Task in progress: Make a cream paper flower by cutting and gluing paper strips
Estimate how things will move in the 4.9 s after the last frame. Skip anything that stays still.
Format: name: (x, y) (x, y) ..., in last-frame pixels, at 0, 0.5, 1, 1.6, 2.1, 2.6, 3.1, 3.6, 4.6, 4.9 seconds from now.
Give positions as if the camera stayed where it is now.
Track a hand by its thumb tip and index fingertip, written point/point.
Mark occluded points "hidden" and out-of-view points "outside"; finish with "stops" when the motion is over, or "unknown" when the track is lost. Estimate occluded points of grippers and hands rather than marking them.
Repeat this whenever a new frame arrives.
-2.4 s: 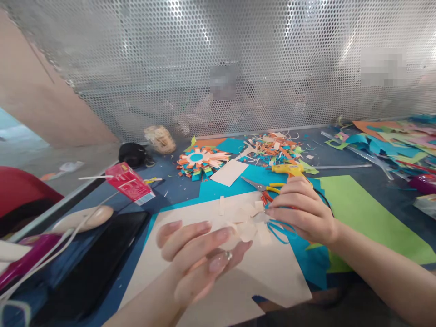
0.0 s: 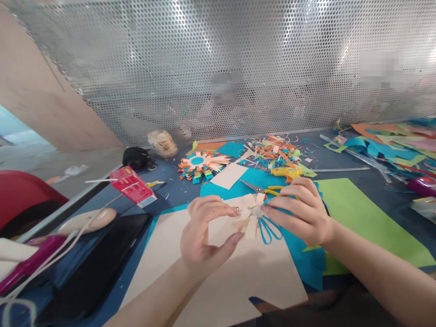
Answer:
cream paper flower with blue center and blue loops: (253, 216) (253, 216) (253, 215) (253, 215) (251, 216) (250, 220) (249, 219) (249, 208) (248, 214) (249, 215)
left hand: (237, 226)/(234, 213) (233, 223)/(235, 216) (231, 222)/(236, 216) (232, 222)/(237, 219) (237, 233)/(237, 213) (233, 226)/(241, 217) (233, 225)/(240, 214) (229, 199)/(224, 186) (237, 200)/(234, 191) (237, 199)/(237, 192)
right hand: (277, 214)/(265, 215) (277, 215)/(264, 214) (276, 214)/(264, 213) (274, 212)/(265, 211) (272, 214)/(263, 215) (268, 217)/(261, 220) (268, 215)/(260, 217) (258, 208)/(270, 213) (259, 212)/(267, 216) (259, 214)/(268, 218)

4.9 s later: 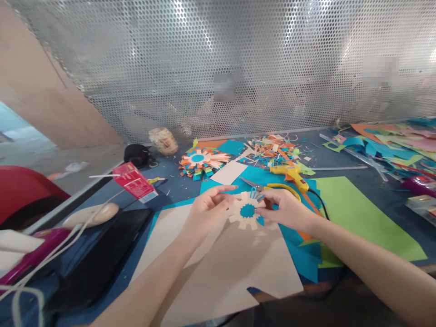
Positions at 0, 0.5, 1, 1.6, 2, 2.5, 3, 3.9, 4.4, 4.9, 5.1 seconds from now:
cream paper flower with blue center and blue loops: (247, 211) (247, 211) (247, 210) (247, 209) (247, 210) (247, 210) (259, 198) (260, 188) (257, 191) (259, 205) (250, 197)
left hand: (236, 195)/(236, 189) (235, 197)/(236, 189) (234, 195)/(232, 188) (236, 197)/(234, 189) (236, 197)/(234, 189) (234, 197)/(232, 189) (245, 207)/(242, 199) (242, 204)/(239, 200) (246, 210)/(238, 201) (249, 209)/(246, 200) (243, 201)/(237, 198)
right hand: (257, 210)/(266, 214) (257, 210)/(266, 213) (258, 210)/(267, 213) (256, 209)/(267, 212) (256, 210)/(268, 212) (256, 210)/(267, 213) (264, 188)/(265, 184) (269, 181)/(271, 174) (268, 185)/(269, 177) (261, 193)/(262, 187) (259, 194)/(259, 187)

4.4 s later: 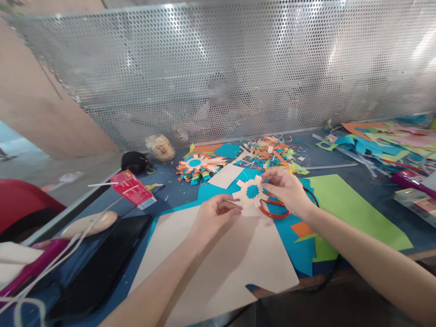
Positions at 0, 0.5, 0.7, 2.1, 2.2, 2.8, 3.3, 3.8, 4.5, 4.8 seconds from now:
cream paper flower with blue center and blue loops: (252, 192) (254, 205) (246, 198) (242, 193) (242, 194) (245, 194) (246, 193) (254, 178) (249, 189) (250, 188)
left hand: (243, 210)/(235, 202) (245, 209)/(242, 201) (239, 202)/(234, 199) (235, 198)/(230, 192) (235, 199)/(230, 193) (233, 198)/(233, 195) (230, 199)/(232, 192) (224, 196)/(219, 184) (236, 204)/(232, 190) (235, 203)/(230, 190)
right hand: (262, 185)/(264, 178) (256, 193)/(257, 187) (254, 195)/(255, 188) (251, 198)/(256, 209) (251, 198)/(256, 206) (251, 199)/(258, 205) (252, 196)/(261, 202) (259, 182)/(266, 188) (256, 192)/(263, 197) (256, 191)/(263, 196)

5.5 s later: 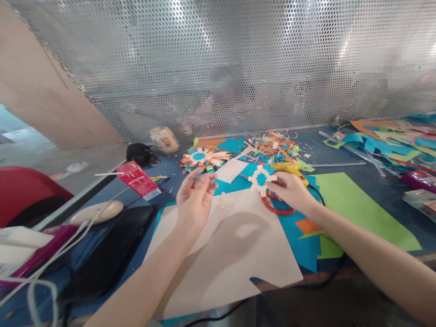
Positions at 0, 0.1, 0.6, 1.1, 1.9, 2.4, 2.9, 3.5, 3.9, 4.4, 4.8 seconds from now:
cream paper flower with blue center and blue loops: (262, 180) (254, 194) (255, 208) stops
left hand: (212, 178)/(204, 171) (222, 182)/(215, 173) (249, 202)/(245, 189) (249, 199)/(250, 187) (250, 206)/(248, 191) (248, 206)/(247, 191) (250, 196)/(248, 188) (254, 202)/(248, 191) (252, 201)/(250, 192) (256, 202)/(248, 192) (252, 209)/(252, 193)
right hand: (266, 184)/(272, 191) (263, 190)/(269, 197) (255, 208)/(247, 201) (261, 200)/(254, 199) (256, 202)/(251, 205) (259, 203)/(255, 207) (260, 200)/(254, 203) (257, 203)/(252, 207) (259, 204)/(256, 209) (260, 206)/(260, 211) (259, 212)/(257, 215)

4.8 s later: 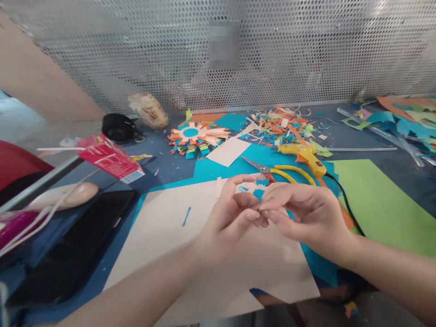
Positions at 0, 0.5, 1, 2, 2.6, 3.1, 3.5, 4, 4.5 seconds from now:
left hand: (259, 209)/(258, 182) (260, 242)/(251, 201) unknown
right hand: (268, 212)/(267, 219) (266, 238)/(258, 250) (264, 260)/(249, 283) (269, 193)/(262, 189) (272, 189)/(265, 188) (276, 184)/(269, 185) (275, 184)/(267, 185) (265, 185)/(260, 185) (271, 181)/(275, 185)

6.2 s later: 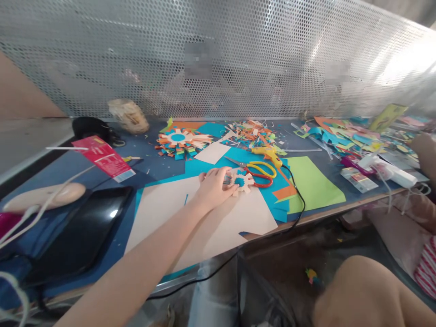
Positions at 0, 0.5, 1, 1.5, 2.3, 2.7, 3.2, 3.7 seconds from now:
cream paper flower with blue center and blue loops: (240, 182) (241, 181) (239, 182) (239, 184) (243, 192) (243, 179) (243, 179) (241, 176)
left hand: (236, 184)/(233, 172) (235, 181)/(233, 172) (237, 184)/(231, 180) (236, 189)/(230, 177) (237, 181)/(237, 168) (237, 174)/(228, 159) (240, 178)/(234, 166) (241, 179)/(234, 167)
right hand: outside outside/(304, 316) (298, 295)/(305, 303) (241, 170)/(237, 160) (241, 189)/(234, 173) (241, 177)/(237, 169) (243, 173)/(239, 165) (243, 175)/(238, 164)

